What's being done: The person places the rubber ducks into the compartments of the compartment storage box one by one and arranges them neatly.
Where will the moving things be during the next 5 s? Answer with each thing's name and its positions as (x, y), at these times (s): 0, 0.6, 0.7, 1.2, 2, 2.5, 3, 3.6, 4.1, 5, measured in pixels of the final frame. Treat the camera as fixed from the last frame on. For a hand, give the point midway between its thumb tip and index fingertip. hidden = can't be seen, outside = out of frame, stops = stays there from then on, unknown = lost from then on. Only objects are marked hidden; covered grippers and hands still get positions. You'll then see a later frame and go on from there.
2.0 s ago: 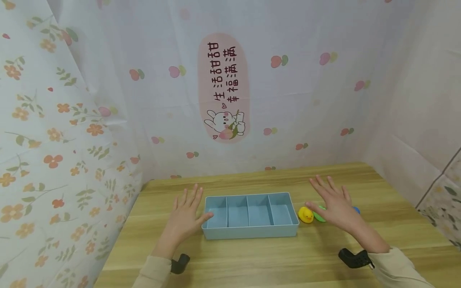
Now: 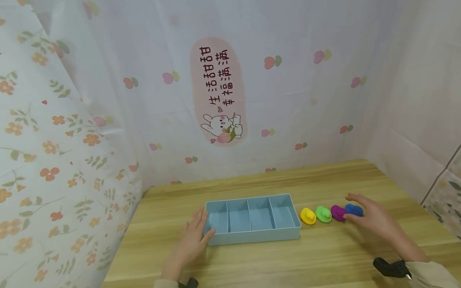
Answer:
blue rubber duck: (354, 211) (354, 211) (354, 211) (354, 211) (354, 211) (354, 210) (354, 207) (347, 204) (332, 201) (307, 199)
right hand: (348, 208) (354, 211) (354, 211) (356, 212) (361, 211) (360, 212) (361, 207) (354, 204) (340, 202) (316, 199)

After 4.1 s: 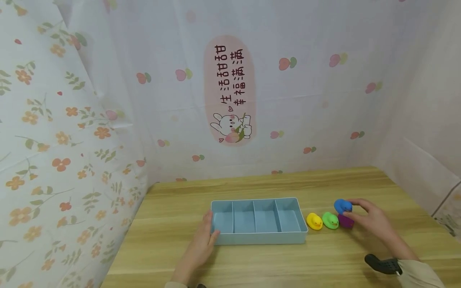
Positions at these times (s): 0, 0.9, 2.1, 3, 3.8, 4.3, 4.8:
blue rubber duck: (343, 206) (319, 203) (293, 200) (279, 198) (266, 201) (260, 202) (247, 200)
right hand: (349, 207) (324, 203) (298, 201) (283, 199) (269, 202) (262, 204) (249, 201)

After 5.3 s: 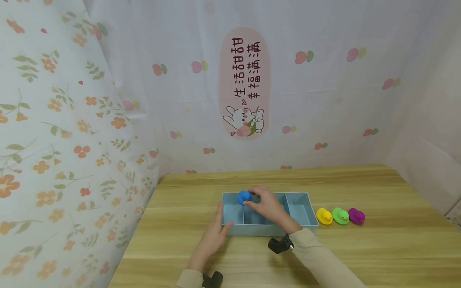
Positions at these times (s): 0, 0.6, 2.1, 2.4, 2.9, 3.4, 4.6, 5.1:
blue rubber duck: (244, 198) (236, 203) (230, 212) stops
right hand: (246, 199) (237, 205) (234, 215) (234, 215) (235, 216) (235, 210) (253, 199) (267, 198)

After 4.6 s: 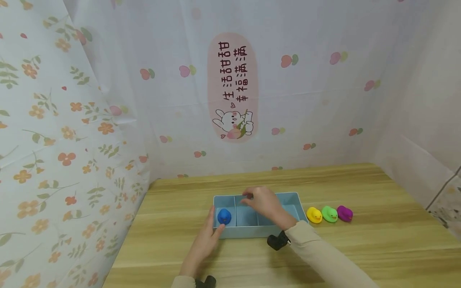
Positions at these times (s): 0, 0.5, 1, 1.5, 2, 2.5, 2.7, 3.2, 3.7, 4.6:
right hand: (244, 201) (258, 199) (273, 199) (288, 200) (307, 200) (322, 200) (331, 201) (344, 204) (347, 211) (347, 216)

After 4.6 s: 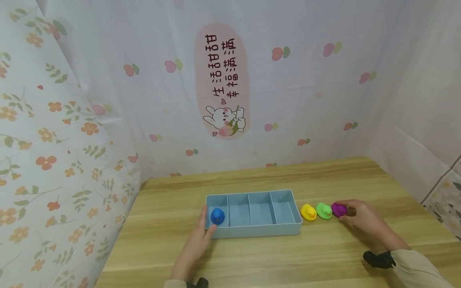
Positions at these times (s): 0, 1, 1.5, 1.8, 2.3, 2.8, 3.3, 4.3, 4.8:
purple rubber duck: (339, 210) (342, 210) (343, 205) (339, 203) (332, 199) (324, 198) (310, 196) (288, 198) (277, 200)
right hand: (341, 213) (343, 212) (345, 207) (340, 204) (334, 201) (327, 198) (313, 198) (290, 199) (279, 200)

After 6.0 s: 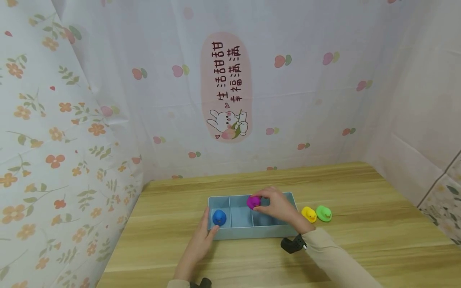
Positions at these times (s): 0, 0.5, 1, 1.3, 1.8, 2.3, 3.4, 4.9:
purple rubber duck: (254, 202) (244, 206) (241, 211) (240, 213) (239, 214) stops
right hand: (254, 205) (244, 209) (241, 214) (241, 216) (242, 217) (242, 219) (242, 213) (273, 205)

